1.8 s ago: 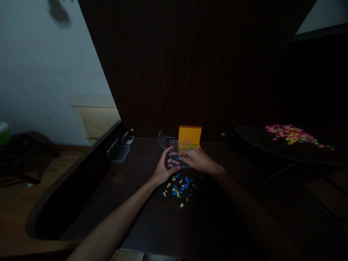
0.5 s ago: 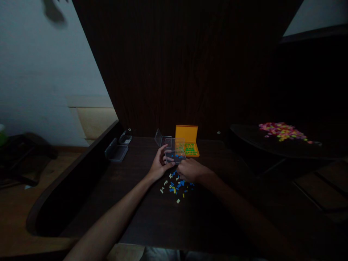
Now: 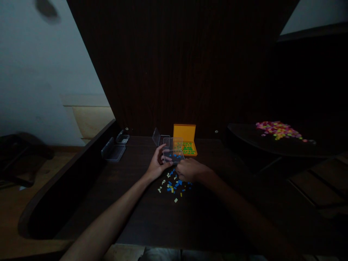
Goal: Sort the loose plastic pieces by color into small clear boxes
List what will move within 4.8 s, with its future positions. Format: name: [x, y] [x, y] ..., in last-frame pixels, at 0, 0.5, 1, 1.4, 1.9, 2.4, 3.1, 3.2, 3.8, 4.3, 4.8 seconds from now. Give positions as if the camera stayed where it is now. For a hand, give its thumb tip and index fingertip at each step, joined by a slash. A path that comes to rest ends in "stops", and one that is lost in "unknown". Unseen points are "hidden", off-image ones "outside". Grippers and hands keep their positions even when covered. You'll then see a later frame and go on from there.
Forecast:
clear plastic box with hinged lid: [173, 152] [174, 153] [177, 158] stops
left hand: [174, 164]/[166, 146] [175, 165]/[168, 147] [179, 169]/[173, 149] stops
right hand: [181, 176]/[181, 176] [183, 169]/[182, 172] [176, 162]/[176, 165] [177, 162]/[176, 165] [174, 164]/[174, 166] [175, 161]/[173, 164] [179, 167]/[179, 167] [179, 167]/[178, 167] [176, 163]/[177, 167] [175, 164]/[172, 165] [176, 165]/[174, 167]

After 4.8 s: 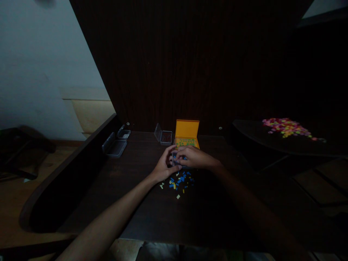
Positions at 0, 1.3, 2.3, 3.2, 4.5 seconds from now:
clear plastic box with hinged lid: [179, 155] [177, 150] [177, 150] [176, 148] [179, 154]
left hand: [183, 168]/[177, 147] [178, 162]/[171, 144] [178, 162]/[170, 144] [176, 160]/[169, 143] [182, 167]/[176, 146]
right hand: [178, 161]/[176, 163] [187, 181]/[181, 178] [185, 178]/[183, 178] [185, 178]/[183, 180] [182, 159]/[182, 160]

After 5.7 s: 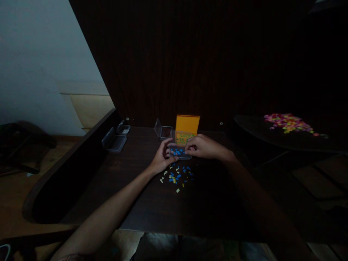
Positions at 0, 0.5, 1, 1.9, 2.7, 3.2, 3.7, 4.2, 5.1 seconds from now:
right hand: [187, 152]/[187, 154] [188, 167]/[185, 170] [187, 168]/[184, 170] [188, 167]/[185, 168] [186, 169]/[183, 169] [185, 172]/[183, 170] stops

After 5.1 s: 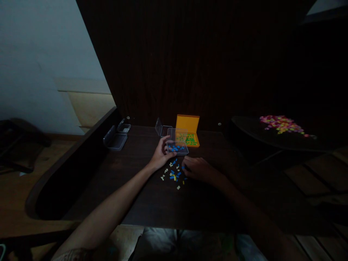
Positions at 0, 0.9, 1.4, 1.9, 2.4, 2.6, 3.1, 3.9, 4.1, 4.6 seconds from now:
right hand: [184, 170]/[184, 169] [184, 155]/[183, 156] [182, 153]/[181, 153] [192, 152]/[188, 152] [189, 167]/[191, 167] [189, 166]/[191, 166] [190, 163]/[189, 165] [188, 165]/[188, 166] [188, 167]/[188, 166] [191, 168]/[189, 165]

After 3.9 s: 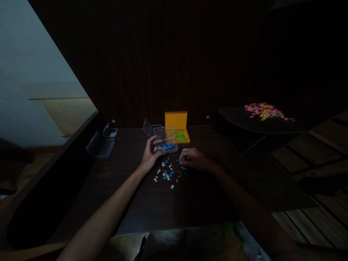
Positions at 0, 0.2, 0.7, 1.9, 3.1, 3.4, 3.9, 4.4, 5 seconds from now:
clear plastic box with hinged lid: [165, 141] [165, 142] [166, 142] [166, 142] [165, 141] [165, 142] [165, 142] [167, 142] [171, 146]
left hand: [165, 152]/[157, 137] [165, 152]/[157, 137] [165, 152]/[157, 137] [165, 151]/[157, 138] [164, 151]/[156, 137] [164, 151]/[157, 138] [164, 151]/[157, 138] [166, 153]/[159, 138] [171, 157]/[165, 140]
right hand: [180, 163]/[181, 163] [181, 164]/[181, 163] [183, 165]/[182, 162] [181, 157]/[180, 157] [183, 161]/[178, 160] [182, 162]/[178, 161] [180, 161]/[179, 162] [183, 153]/[182, 154] [176, 153]/[175, 153]

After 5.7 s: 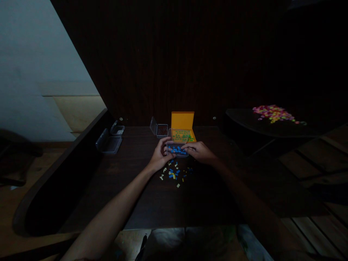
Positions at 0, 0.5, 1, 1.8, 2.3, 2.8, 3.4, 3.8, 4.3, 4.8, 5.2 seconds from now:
clear plastic box with hinged lid: [177, 146] [178, 145] [177, 144] [177, 144] [177, 144] [177, 145] [176, 143] [177, 145] [184, 150] stops
left hand: [176, 156]/[171, 139] [176, 156]/[171, 140] [175, 155]/[170, 139] [175, 155]/[169, 139] [176, 155]/[170, 140] [175, 155]/[169, 140] [175, 154]/[168, 139] [176, 156]/[170, 140] [182, 162]/[177, 144] stops
right hand: [185, 149]/[180, 151] [186, 149]/[180, 150] [189, 147]/[183, 147] [192, 174]/[192, 171] [192, 174]/[190, 170] [191, 171]/[187, 166] [190, 167]/[188, 165] [192, 160]/[192, 157] [190, 158]/[190, 156] [191, 156]/[191, 154] [192, 156]/[191, 153]

